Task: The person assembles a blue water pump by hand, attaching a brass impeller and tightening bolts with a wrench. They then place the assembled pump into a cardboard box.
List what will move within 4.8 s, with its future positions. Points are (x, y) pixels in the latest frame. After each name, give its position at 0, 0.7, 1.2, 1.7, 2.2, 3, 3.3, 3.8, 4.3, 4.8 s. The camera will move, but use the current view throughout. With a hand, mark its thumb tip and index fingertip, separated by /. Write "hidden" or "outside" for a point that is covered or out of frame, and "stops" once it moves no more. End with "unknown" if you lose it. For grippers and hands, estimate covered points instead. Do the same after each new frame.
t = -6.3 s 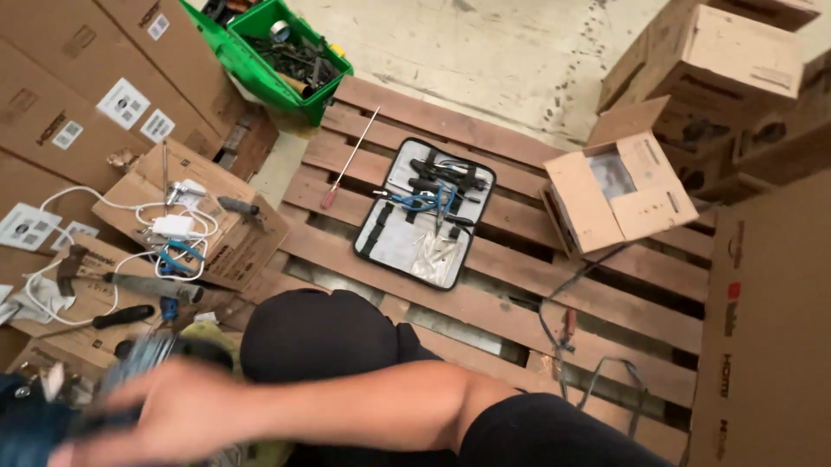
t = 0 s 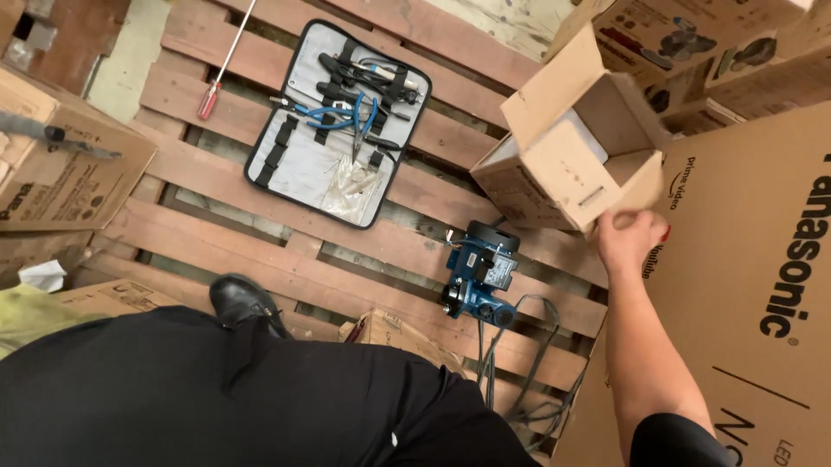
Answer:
small open cardboard box: (574, 149) (562, 156) (545, 153) stops
blue and white paper leaflet: hidden (521, 144) (498, 151) (532, 202) (428, 340) (502, 300) (486, 305) (480, 298) (522, 311) (531, 307)
right hand: (603, 217)/(628, 216) (494, 184)/(511, 198) (495, 156)/(492, 148) (540, 167)/(565, 151) (443, 331)/(420, 282) (523, 310)/(515, 295) (517, 325)/(500, 306) (496, 311)/(488, 296) (473, 329)/(482, 298) (476, 317)/(489, 300)

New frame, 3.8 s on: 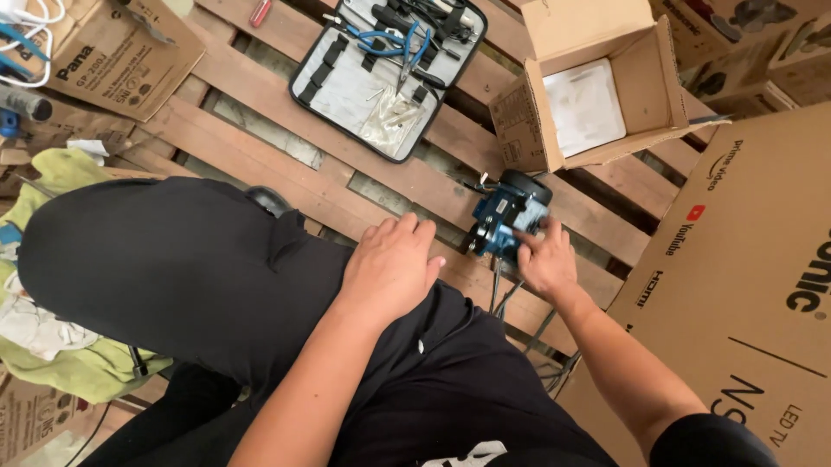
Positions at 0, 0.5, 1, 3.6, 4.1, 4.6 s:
blue water pump with brass cover: (509, 218) (508, 220) (514, 209) (571, 102) (562, 122) (544, 127)
small open cardboard box: (591, 101) (591, 101) (591, 101) (589, 94) (579, 124) (561, 123)
blue and white paper leaflet: (508, 235) (548, 251) (558, 247) hidden hidden (600, 123)
left hand: (436, 261)/(426, 238) (438, 264)/(427, 239) (431, 308)/(434, 273) unknown
right hand: (522, 250)/(515, 237) (494, 266)/(508, 237) (500, 255)/(515, 240) (550, 136)/(576, 126) (554, 169)/(566, 144) (554, 173)/(555, 147)

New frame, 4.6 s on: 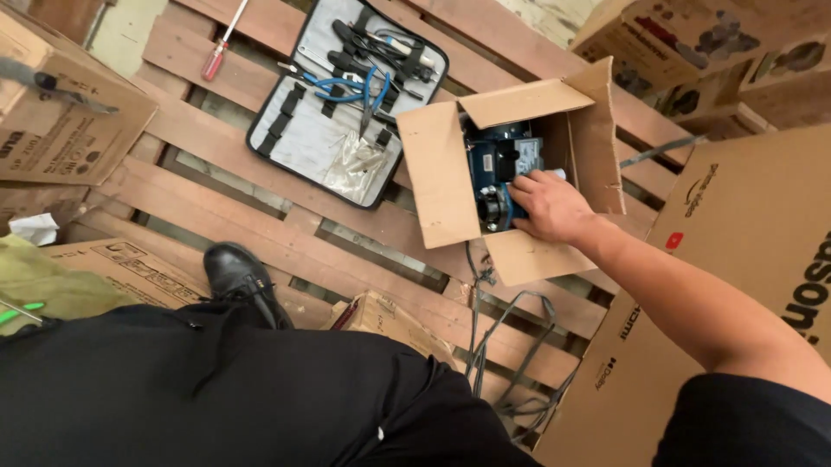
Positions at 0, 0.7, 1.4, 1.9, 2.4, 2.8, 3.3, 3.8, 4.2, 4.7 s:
blue water pump with brass cover: (504, 171) (464, 216) (471, 219) (473, 214) (468, 213) (473, 213) (526, 256) (566, 235) (477, 273) (456, 287)
small open cardboard box: (519, 171) (478, 218) (487, 209) (485, 209) (480, 206) (482, 208) (470, 254) (464, 268) (459, 271) (440, 245)
blue and white paper leaflet: (556, 175) hidden hidden hidden hidden hidden (523, 217) (547, 278) (475, 239) (449, 257)
left hand: (89, 453)/(105, 414) (414, 277)/(415, 227) (418, 235)/(415, 230) (413, 236)/(412, 234) (415, 232)/(414, 233) (406, 232)/(410, 233) (404, 233)/(403, 234) (422, 306)/(423, 308) (409, 223)/(420, 220) (371, 232)/(379, 198)
right hand: (514, 224)/(513, 197) (443, 263)/(458, 234) (472, 260)/(483, 243) (460, 255)/(476, 242) (460, 250)/(473, 232) (463, 262)/(476, 239) (541, 241)/(558, 256) (615, 215)/(628, 248) (495, 273)/(516, 289) (477, 292)/(504, 297)

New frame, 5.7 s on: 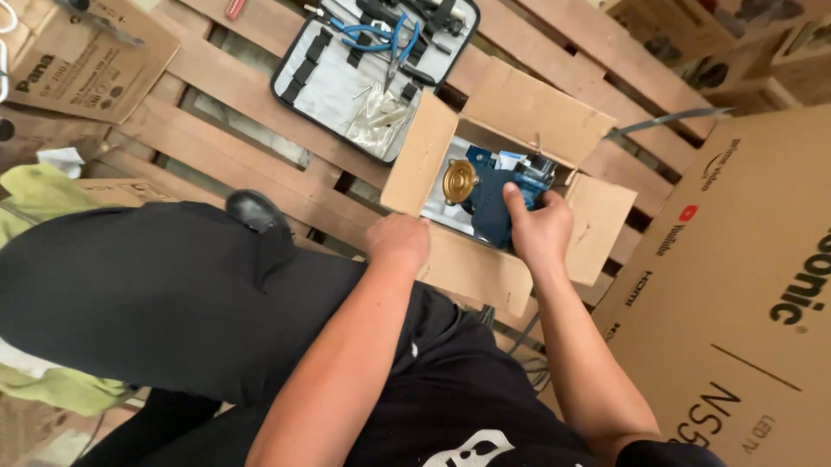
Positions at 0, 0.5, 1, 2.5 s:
blue water pump with brass cover: (496, 195) (484, 191) (480, 194) (469, 196)
left hand: (421, 215)/(411, 233) (422, 210)/(426, 216) (421, 204)/(432, 206) (423, 198)/(436, 201)
right hand: (508, 193)/(522, 211) (489, 184)/(509, 203) (522, 206)/(507, 177) (484, 210)/(468, 176)

